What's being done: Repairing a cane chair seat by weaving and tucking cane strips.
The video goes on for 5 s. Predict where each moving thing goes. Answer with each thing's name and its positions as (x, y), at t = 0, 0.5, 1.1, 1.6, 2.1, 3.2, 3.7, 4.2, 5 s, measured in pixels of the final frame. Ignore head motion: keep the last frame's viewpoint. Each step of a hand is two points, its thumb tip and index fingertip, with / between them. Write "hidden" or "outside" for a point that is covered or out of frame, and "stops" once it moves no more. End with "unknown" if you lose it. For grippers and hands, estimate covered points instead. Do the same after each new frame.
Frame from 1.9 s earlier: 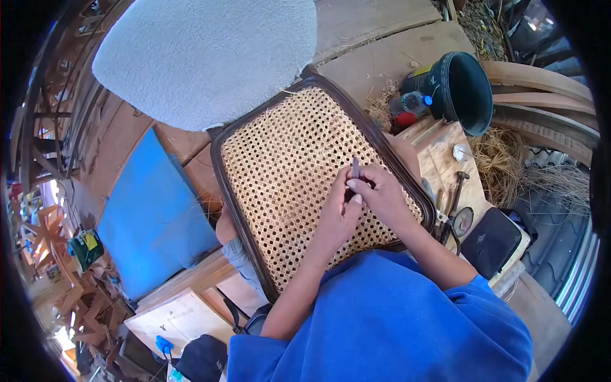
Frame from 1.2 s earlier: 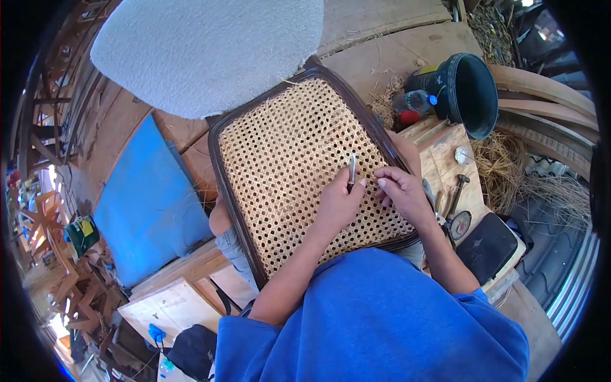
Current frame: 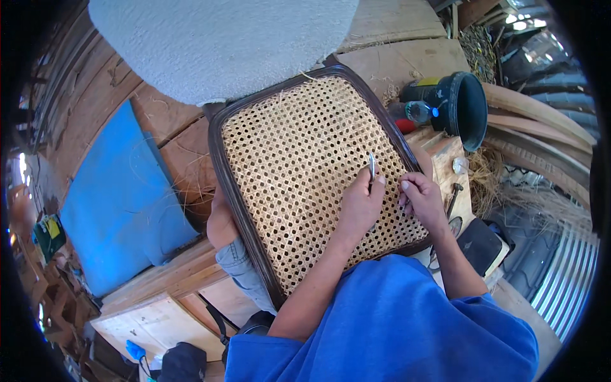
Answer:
small knife-like tool with dark handle: (371, 176) (360, 178) (355, 189) (294, 89) (294, 75) (296, 73) (409, 137) (376, 93) (328, 78)
shears with black loop handles: (434, 260) (434, 260) (444, 243) (452, 244) (444, 124) (344, 70) (451, 236) (440, 252) (440, 252)
left hand: (380, 179)/(376, 172) (372, 179)/(370, 174) (364, 173)/(364, 175) (300, 91)/(289, 90) (294, 82)/(288, 79) (297, 81)/(289, 81) (418, 142)/(412, 153) (359, 130)/(350, 114) (359, 129)/(349, 111)
right hand: (405, 182)/(400, 180) (433, 210)/(435, 210) (427, 225)/(437, 221) (447, 245)/(443, 241) (436, 136)/(439, 135) (339, 73)/(339, 71) (448, 205)/(450, 202) (373, 101)/(376, 94) (340, 77)/(340, 75)

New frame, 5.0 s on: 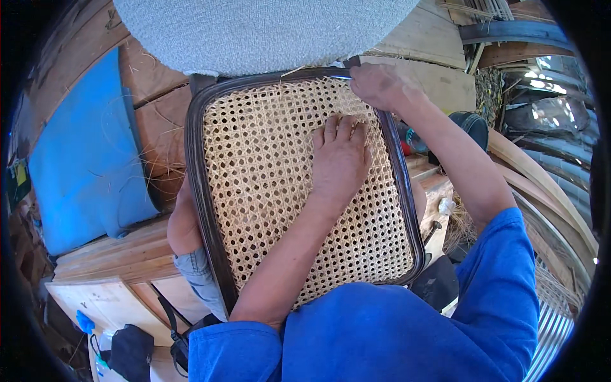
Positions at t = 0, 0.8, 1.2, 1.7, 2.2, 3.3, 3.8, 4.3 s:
small knife-like tool with dark handle: (347, 79) (341, 82) (345, 79) (335, 82) (336, 78) (332, 85) (328, 86) hidden
left hand: (366, 149)/(361, 124) (365, 149)/(359, 127) (367, 147)/(360, 125) (365, 147)/(361, 125) (366, 146)/(361, 125) (299, 94)/(303, 78) (302, 97)/(309, 81) (297, 93)/(306, 79)
right hand: (361, 83)/(361, 80) (353, 81)/(358, 81) (354, 82)/(359, 82) (348, 83)/(348, 84) (343, 79)/(350, 81) (336, 101)/(337, 88) (340, 106)/(337, 90) (339, 85)/(342, 88)

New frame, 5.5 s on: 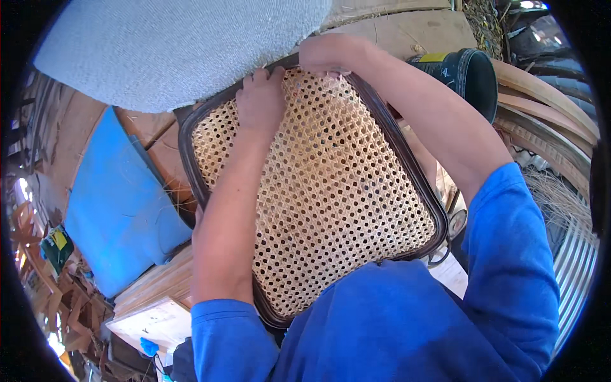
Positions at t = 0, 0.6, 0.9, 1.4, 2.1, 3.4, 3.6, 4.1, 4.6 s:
small knife-like tool with dark handle: (296, 67) (393, 112) (389, 112) (387, 111) (389, 111) (278, 82) (279, 81) (268, 82) (268, 84)
left hand: (273, 90)/(277, 70) (280, 96)/(271, 81) (303, 121)/(280, 99) (238, 111)/(206, 106) (270, 95)/(250, 85) (289, 118)/(264, 102) (290, 117)/(266, 100) (288, 118)/(261, 102) (295, 129)/(266, 109)
right hand: (313, 68)/(320, 73) (401, 125)/(399, 106) (397, 126)/(395, 108) (395, 124)/(395, 107) (396, 124)/(395, 106) (293, 87)/(292, 79) (291, 86)/(290, 78) (280, 83)/(287, 79) (275, 81)/(281, 81)

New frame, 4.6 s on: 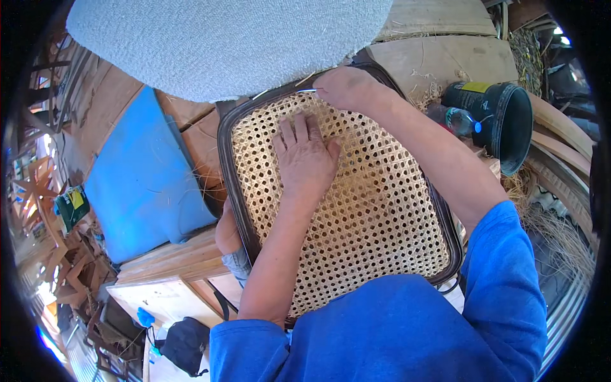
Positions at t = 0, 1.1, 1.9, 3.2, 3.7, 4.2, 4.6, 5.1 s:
small knife-like tool with dark handle: (313, 91) (401, 128) (422, 109) (349, 242) (200, 261) (214, 189) (200, 194) (178, 204)
left hand: (334, 140)/(308, 117) (257, 119)/(243, 102) (273, 92)/(270, 92) (353, 251)/(351, 228) (200, 248)/(205, 250) (218, 195)/(216, 194) (260, 194)/(258, 194) (181, 191)/(187, 195)
right hand: (321, 89)/(327, 90) (400, 134)/(400, 117) (422, 113)/(410, 108) (465, 244)/(463, 236) (463, 218)/(476, 201) (475, 218)/(481, 206) (477, 226)/(480, 217) (471, 219)/(477, 210)

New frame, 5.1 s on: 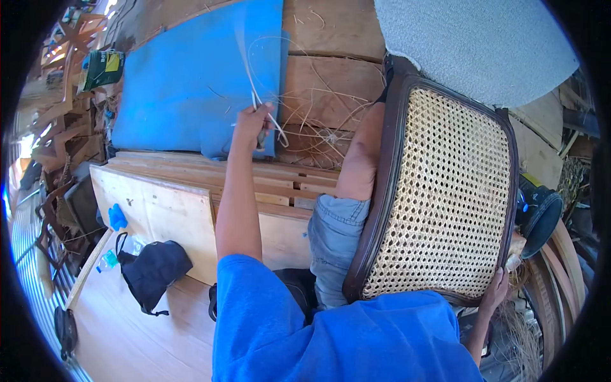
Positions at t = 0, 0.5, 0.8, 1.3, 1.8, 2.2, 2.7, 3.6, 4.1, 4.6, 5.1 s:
small knife-like tool with dark handle: (257, 117) (377, 197) (466, 269) (393, 235) (398, 242) (393, 240) (376, 232) (421, 267) (448, 289) (438, 284) (434, 283)
long thin cane strip: (265, 115) (342, 213) (499, 274) (477, 254) (477, 256) (483, 253) (472, 251) (461, 252) (488, 283) (480, 287) (488, 283)
left hand: (272, 106)/(273, 114) (441, 234)/(443, 215) (452, 269)/(449, 265) (400, 253)/(390, 253) (405, 261)/(399, 255) (401, 256)/(395, 251) (384, 248)/(375, 245) (429, 280)/(422, 273) (450, 302)/(443, 300) (444, 296)/(441, 293) (441, 295)/(436, 292)
right hand: (500, 270)/(502, 266) (496, 268)/(504, 257) (515, 273)/(508, 269) (530, 252)/(528, 248) (529, 249)/(527, 247) (529, 249)/(527, 245) (527, 249)/(527, 246) (462, 292)/(467, 286) (471, 293)/(467, 289) (496, 285)/(494, 279) (504, 275)/(500, 270)

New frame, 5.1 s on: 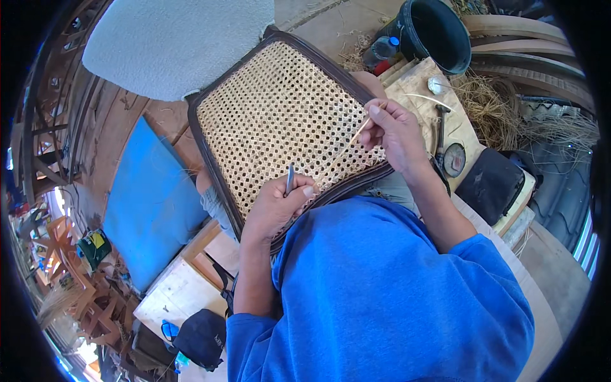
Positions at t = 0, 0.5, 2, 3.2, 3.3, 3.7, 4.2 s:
small knife-like tool with dark handle: (288, 186) (249, 199) (222, 145) (248, 155) (256, 155) (307, 156) (296, 168)
long thin cane strip: (361, 132) (356, 124) (268, 146) (292, 55) (284, 41) (336, 77) (293, 97)
round metal tin lid: (454, 160) (454, 160) (454, 160) (445, 164) (458, 157) (365, 109) (291, 126)
left hand: (311, 188)/(314, 190) (268, 203)/(271, 203) (235, 142)/(235, 149) (247, 132)/(249, 133) (259, 128)/(260, 132) (323, 138)/(327, 142) (303, 142)/(301, 152)
right hand: (372, 107)/(366, 109) (402, 74)/(400, 74) unknown

